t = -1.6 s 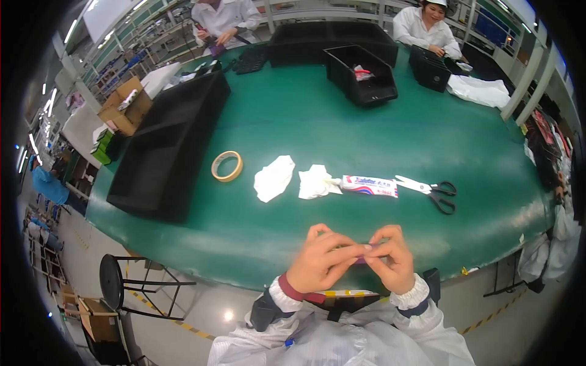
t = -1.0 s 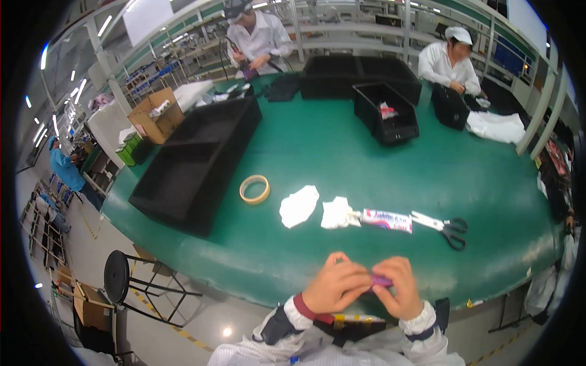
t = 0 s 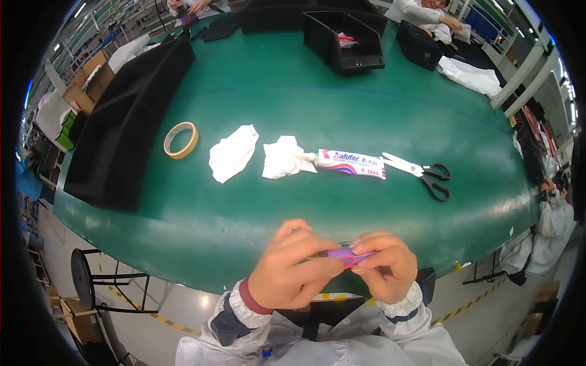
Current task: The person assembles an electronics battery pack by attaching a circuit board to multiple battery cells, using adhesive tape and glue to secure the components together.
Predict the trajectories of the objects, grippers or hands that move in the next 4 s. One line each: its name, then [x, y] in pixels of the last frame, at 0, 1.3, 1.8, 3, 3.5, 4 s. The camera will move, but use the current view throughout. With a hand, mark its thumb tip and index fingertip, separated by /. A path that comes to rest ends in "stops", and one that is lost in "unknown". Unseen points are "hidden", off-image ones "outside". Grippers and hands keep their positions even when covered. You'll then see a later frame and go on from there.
left hand: [330, 270]/[342, 265] [333, 266]/[344, 257] [338, 266]/[342, 261] [342, 266]/[341, 253] [344, 271]/[341, 264] [344, 272]/[344, 258]
right hand: [345, 269]/[361, 261] [359, 259]/[364, 253] [361, 264]/[366, 256] [351, 265]/[349, 263] [348, 270]/[351, 268] [352, 262]/[357, 261]

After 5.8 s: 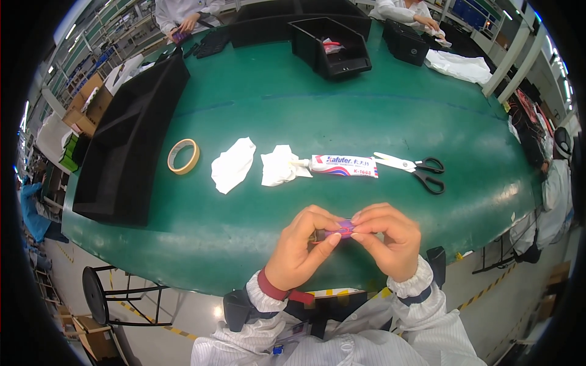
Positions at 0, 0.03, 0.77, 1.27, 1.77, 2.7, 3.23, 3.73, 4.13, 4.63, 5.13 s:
purple battery pack with green circuit board: [342, 229] [343, 230] [344, 230] [343, 228] [345, 231] [355, 236] [346, 230] [346, 232] [347, 231] [345, 233] [351, 231]
strip of amber tape: hidden hidden hidden [373, 280] [376, 282] [380, 231] [352, 233] stops
left hand: [337, 236]/[336, 228] [337, 236]/[336, 228] [339, 231]/[334, 222] [333, 229]/[326, 223] [337, 237]/[329, 229] [344, 249]/[338, 241] [349, 252]/[342, 242] [348, 251]/[340, 240] [348, 248]/[341, 238] [346, 245]/[339, 228] [348, 245]/[338, 228]
right hand: [353, 234]/[357, 228] [353, 234]/[357, 229] [354, 240]/[354, 220] [373, 295]/[376, 286] [379, 278]/[379, 278] [391, 235]/[381, 231] [365, 239]/[356, 232] [363, 247]/[353, 232] [362, 253]/[355, 239] stops

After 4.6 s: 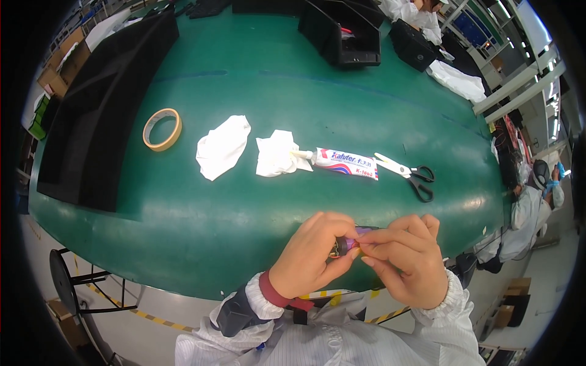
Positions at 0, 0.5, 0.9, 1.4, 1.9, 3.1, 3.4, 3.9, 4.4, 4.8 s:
purple battery pack with green circuit board: [355, 240] [359, 237] [360, 236] [360, 232] [352, 225] [337, 232] [341, 232] [348, 247] [347, 252] [351, 251]
strip of amber tape: [359, 245] [356, 241] [354, 241] [351, 233] [343, 225] hidden hidden hidden hidden hidden
left hand: [353, 252]/[351, 235] [354, 250]/[349, 234] [354, 252]/[348, 232] [354, 245]/[345, 226] [342, 237]/[342, 218] [332, 237]/[334, 192] [328, 264]/[304, 190] [321, 252]/[318, 231] [318, 259]/[314, 224] [279, 298]/[277, 293]
right hand: [370, 260]/[370, 252] [365, 259]/[365, 248] [366, 259]/[363, 244] [363, 249]/[357, 237] [356, 234]/[352, 229] [354, 235]/[354, 228] [359, 234]/[366, 226] [358, 253]/[362, 238] [383, 266]/[392, 245] [325, 324]/[324, 319]

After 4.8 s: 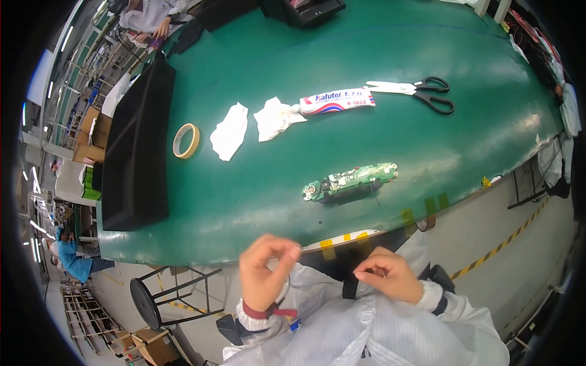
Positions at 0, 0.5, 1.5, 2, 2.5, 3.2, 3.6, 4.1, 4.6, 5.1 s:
purple battery pack with green circuit board: [350, 183] [350, 183] [350, 183] [350, 183] [350, 183] [350, 183] [350, 183] [361, 181] [348, 165] [339, 173]
strip of amber tape: [363, 242] [336, 255] [341, 255] [331, 253] [329, 253] [338, 278] [345, 272] [418, 191] [414, 164] [356, 163]
left hand: [299, 250]/[295, 246] [329, 258]/[332, 254] [333, 258]/[336, 258] [327, 258]/[328, 265] [323, 258]/[322, 263] [333, 289]/[325, 284] [343, 281]/[333, 276] [349, 194]/[353, 157] [346, 179]/[331, 164] [340, 183]/[325, 168]
right hand: [361, 278]/[359, 272] [350, 255]/[340, 252] [352, 260]/[348, 257] [343, 248]/[337, 245] [342, 249]/[342, 249] [348, 274]/[339, 263] [356, 274]/[354, 270] [420, 217]/[428, 197] [412, 188]/[425, 152] [355, 186]/[367, 151]

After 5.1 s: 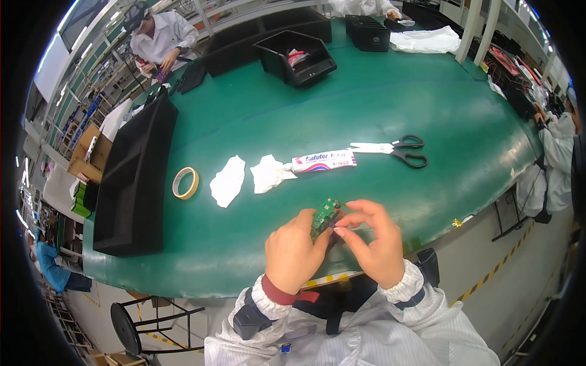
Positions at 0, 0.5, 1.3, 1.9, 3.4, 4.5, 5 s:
purple battery pack with green circuit board: [326, 222] [315, 225] [310, 230] [312, 229] [310, 228] [318, 233] [321, 234]
strip of amber tape: hidden [331, 205] [325, 206] [324, 205] [323, 205] [334, 218] [335, 213]
strip of amber tape: [341, 214] hidden hidden hidden hidden [318, 194] [317, 192]
left hand: [327, 231]/[315, 218] [320, 222]/[308, 209] [314, 225]/[310, 210] [315, 226]/[309, 209] [312, 227]/[309, 213] [312, 232]/[312, 214] [306, 220]/[314, 211]
right hand: [340, 233]/[350, 205] [326, 225]/[339, 203] [318, 222]/[333, 202] [319, 222]/[329, 203] [319, 224]/[323, 211] [318, 230]/[329, 192] unknown

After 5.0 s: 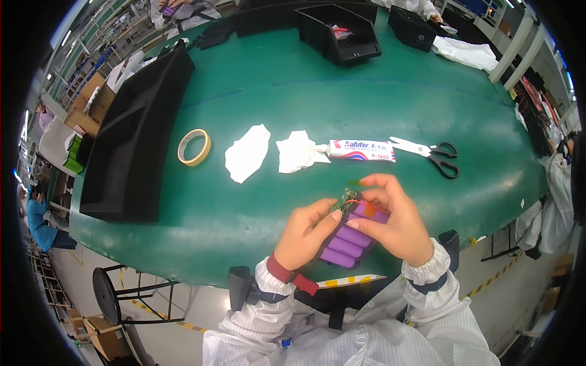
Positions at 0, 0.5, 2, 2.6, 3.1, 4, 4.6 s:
left hand: [338, 214]/[345, 204] [342, 217]/[346, 205] [345, 214]/[348, 210] [342, 220]/[342, 217] stops

